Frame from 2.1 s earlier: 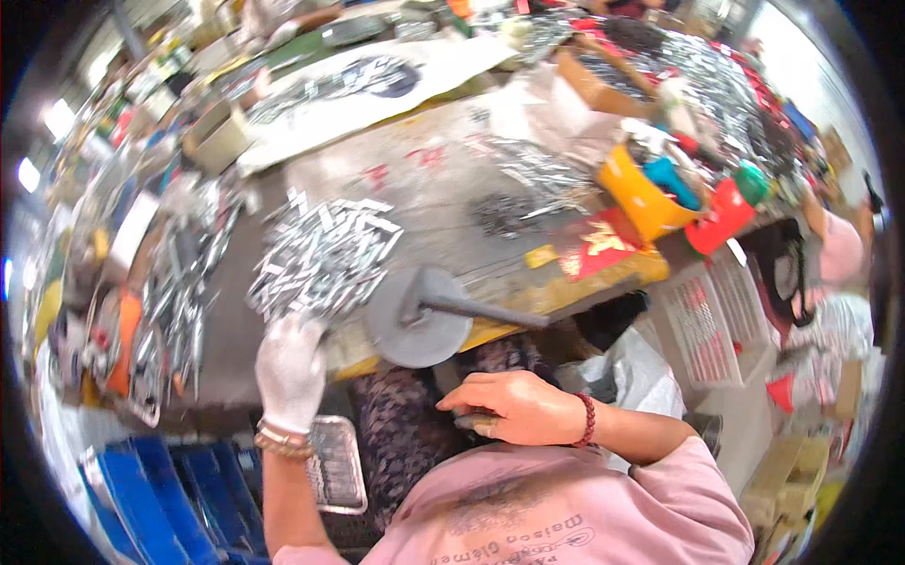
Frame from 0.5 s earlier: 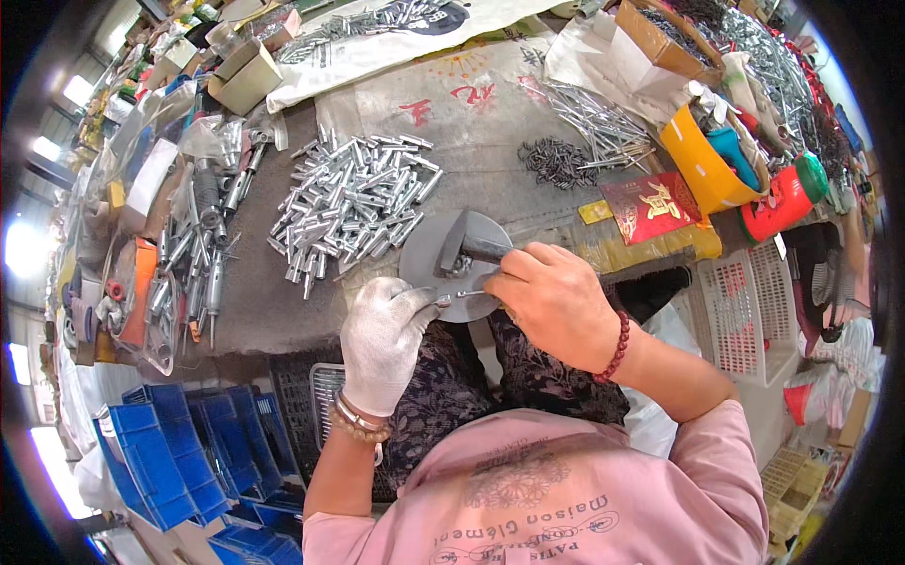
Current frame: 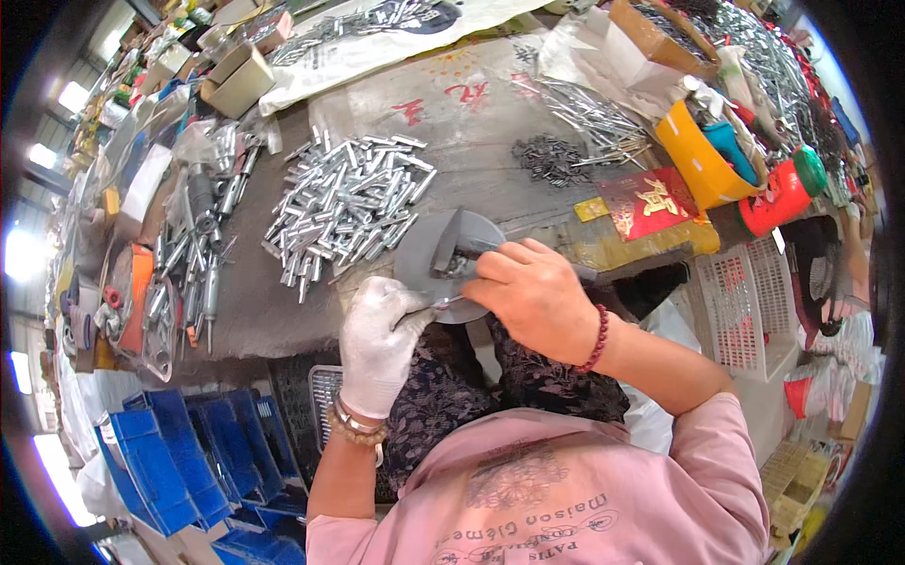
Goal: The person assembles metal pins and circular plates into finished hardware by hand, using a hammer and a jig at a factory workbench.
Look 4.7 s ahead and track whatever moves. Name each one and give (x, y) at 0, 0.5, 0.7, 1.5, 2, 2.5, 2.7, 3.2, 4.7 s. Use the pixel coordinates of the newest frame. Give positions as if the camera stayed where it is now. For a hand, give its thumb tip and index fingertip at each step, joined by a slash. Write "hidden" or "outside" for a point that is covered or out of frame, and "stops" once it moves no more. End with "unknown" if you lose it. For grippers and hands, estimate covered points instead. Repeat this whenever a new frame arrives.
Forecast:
hammer with dark handle: (474, 246) (474, 246) (474, 246) (474, 246) (474, 246) (474, 246) (474, 246) (484, 274) (487, 271)
right hand: (491, 304)/(484, 301) (603, 195)/(599, 181) (593, 193)/(596, 181) (454, 301)/(437, 293) (461, 307)/(453, 304) (454, 312)/(450, 306) (485, 290)/(456, 276) (540, 305)/(493, 265) (547, 304)/(499, 265)

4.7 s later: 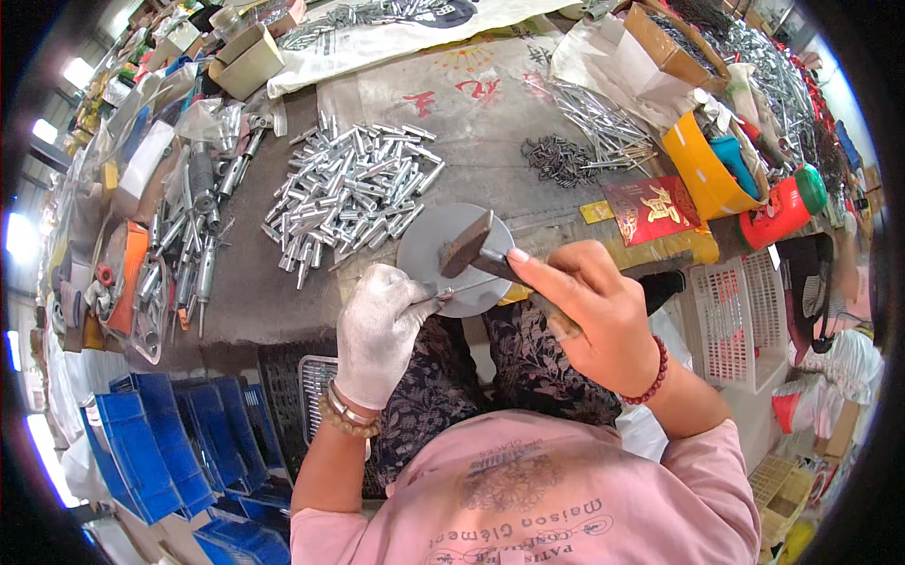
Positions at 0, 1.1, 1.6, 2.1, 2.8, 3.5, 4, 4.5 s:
hammer with dark handle: (498, 263) (495, 217) (498, 257) (483, 240) (503, 239) stops
thin silver metal rod: (475, 285) (479, 286) (486, 286) (482, 282) (468, 349) hidden hidden hidden
left hand: (430, 307)/(428, 295) (422, 309)/(433, 285) (431, 307)/(428, 293) (430, 310)/(428, 297) (436, 330)/(403, 285) (345, 402)/(332, 396) (323, 394)/(315, 392) (314, 281)/(301, 270)
right hand: (556, 300)/(514, 257) (525, 278)/(504, 254) (556, 297)/(515, 258) (540, 277)/(496, 237) (487, 387)/(472, 355) (505, 393)/(472, 348) (504, 391)/(472, 346) (489, 400)/(458, 365)

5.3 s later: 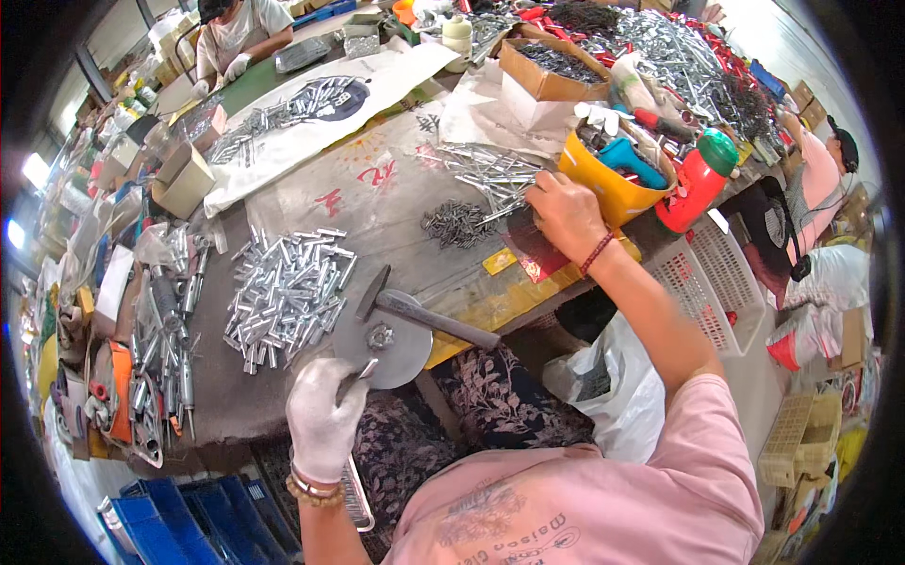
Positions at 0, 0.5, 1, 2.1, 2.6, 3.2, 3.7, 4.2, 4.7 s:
hammer with dark handle: (421, 315) (421, 315) (421, 315) (421, 315) (421, 315) (421, 315) (421, 315) (421, 315) (408, 337)
left hand: (359, 384)/(354, 369) (374, 374)/(373, 363) (374, 381)/(370, 367) (374, 382)/(367, 369) (368, 385)/(365, 371) (375, 379)/(373, 366) stops
right hand: (540, 209)/(535, 202) (435, 349)/(429, 330) (438, 356)/(440, 357) (479, 291)/(470, 278) (512, 233)/(506, 225) (386, 367)/(345, 349) (399, 361)/(360, 331) (401, 373)/(353, 347) (463, 356)/(414, 335)

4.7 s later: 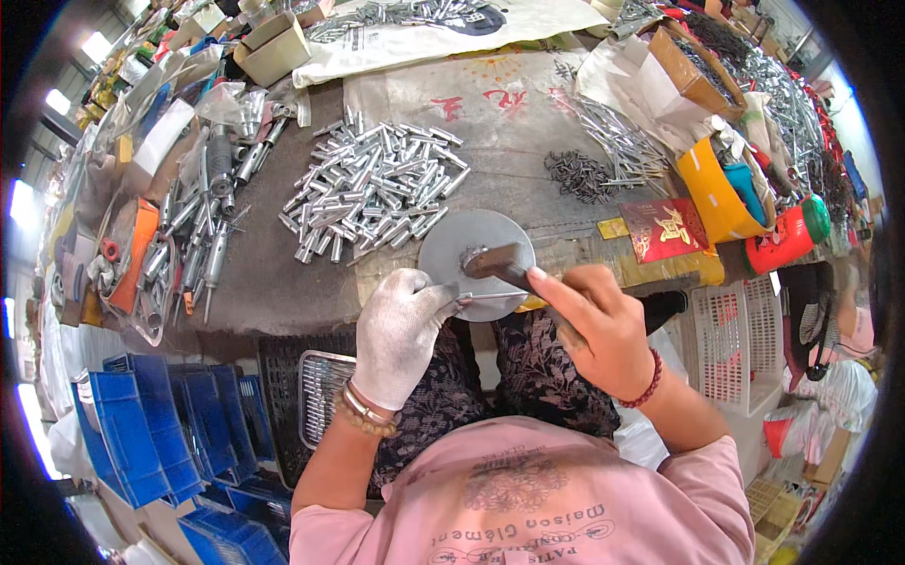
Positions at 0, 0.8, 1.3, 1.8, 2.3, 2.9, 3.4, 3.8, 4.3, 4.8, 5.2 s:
short silver metal sleeve: (460, 298) (455, 303) (452, 306) (334, 378) hidden hidden hidden hidden hidden hidden hidden
thin silver metal rod: (498, 295) (490, 317) (476, 350) (375, 402) hidden hidden hidden hidden hidden hidden hidden
short silver metal sleeve: hidden hidden hidden hidden hidden hidden hidden (434, 277) (448, 291) stops
thin silver metal rod: hidden hidden hidden hidden hidden hidden hidden hidden (597, 228) (486, 293) (487, 290)
left hand: (451, 310)/(451, 291) (451, 314)/(449, 291) (453, 338)/(420, 288) (346, 386)/(328, 374) (330, 396)/(317, 392) (335, 281)/(331, 263) (336, 245)/(336, 232) (426, 279)/(427, 255) (444, 302)/(449, 284) (439, 306)/(445, 288) (441, 306)/(444, 293)
right hand: (558, 312)/(531, 272) (522, 338)/(521, 321) (495, 390)/(488, 359) (516, 390)/(486, 356) (508, 389)/(479, 358) (488, 404)/(461, 375) (587, 313)/(579, 285) (623, 197)/(622, 189) (587, 251)/(594, 226) (523, 301)/(519, 295) (521, 295)/(521, 293)

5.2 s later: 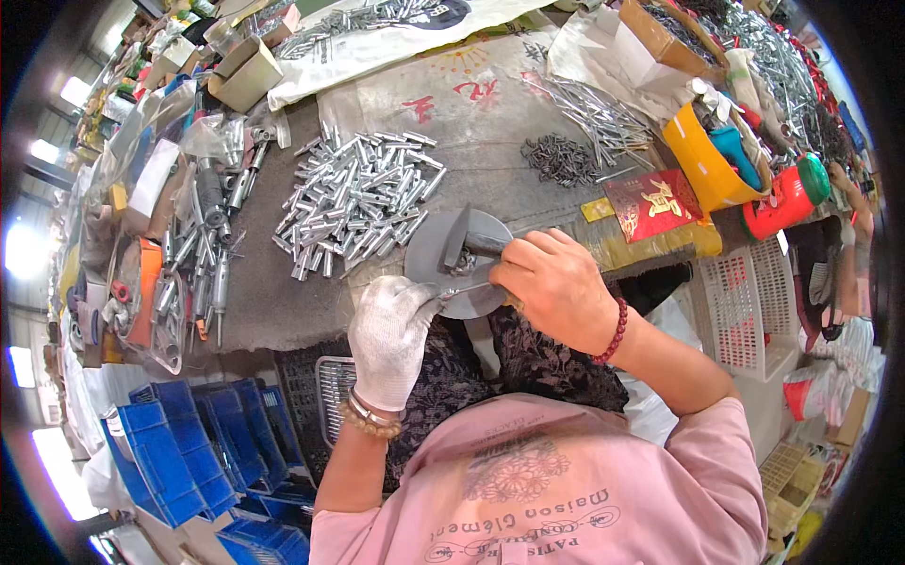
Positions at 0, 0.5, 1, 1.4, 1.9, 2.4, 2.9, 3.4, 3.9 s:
right hand: (508, 287)/(507, 286) (509, 282)/(501, 281) (551, 229)/(547, 213) (548, 190)/(544, 182) (510, 246)/(503, 221) (479, 295)/(463, 283) (472, 298)/(456, 288) (473, 298)/(454, 284) (542, 271)/(516, 233)

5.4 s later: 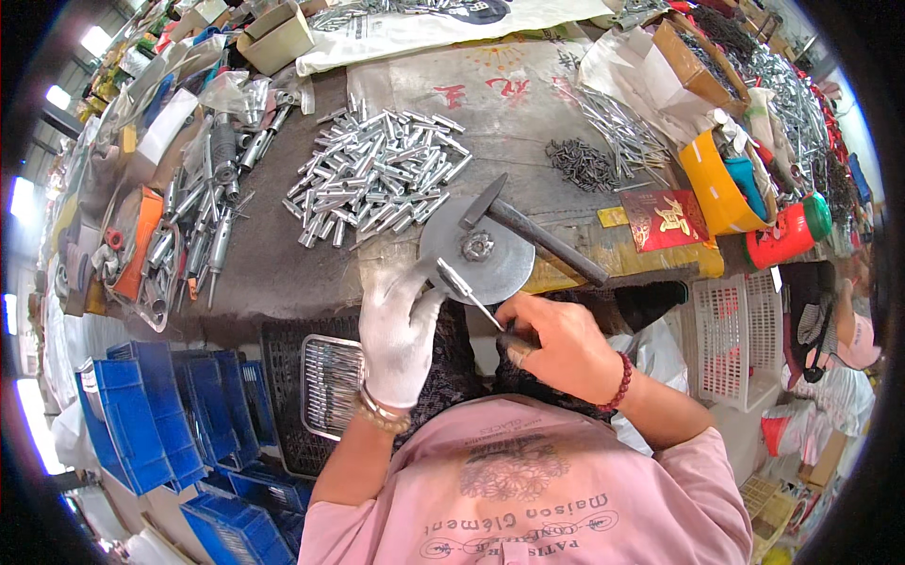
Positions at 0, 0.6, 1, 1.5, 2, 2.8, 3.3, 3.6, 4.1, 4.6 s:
short silver metal sleeve: (451, 277) (426, 299) hidden hidden hidden hidden hidden hidden hidden hidden
thin silver metal rod: (485, 311) (453, 350) hidden hidden hidden hidden hidden hidden hidden hidden
thin silver metal rod: hidden hidden hidden hidden hidden hidden (495, 258) (474, 280) stops
left hand: (436, 289)/(430, 260) (431, 329)/(400, 286) (343, 394)/(328, 388) (330, 381)/(318, 382) (360, 247)/(354, 231) (373, 230)/(363, 218) (442, 276)/(433, 270) (441, 292)/(438, 281) (439, 287)/(441, 273) (434, 293)/(439, 278)
right hand: (514, 342)/(509, 316) (496, 382)/(472, 338) (513, 366)/(489, 335) (515, 374)/(490, 335) (485, 382)/(462, 354) (615, 193)/(615, 188) (536, 275)/(531, 262) (513, 291)/(508, 288) (505, 286)/(504, 285) (504, 290)/(503, 286)

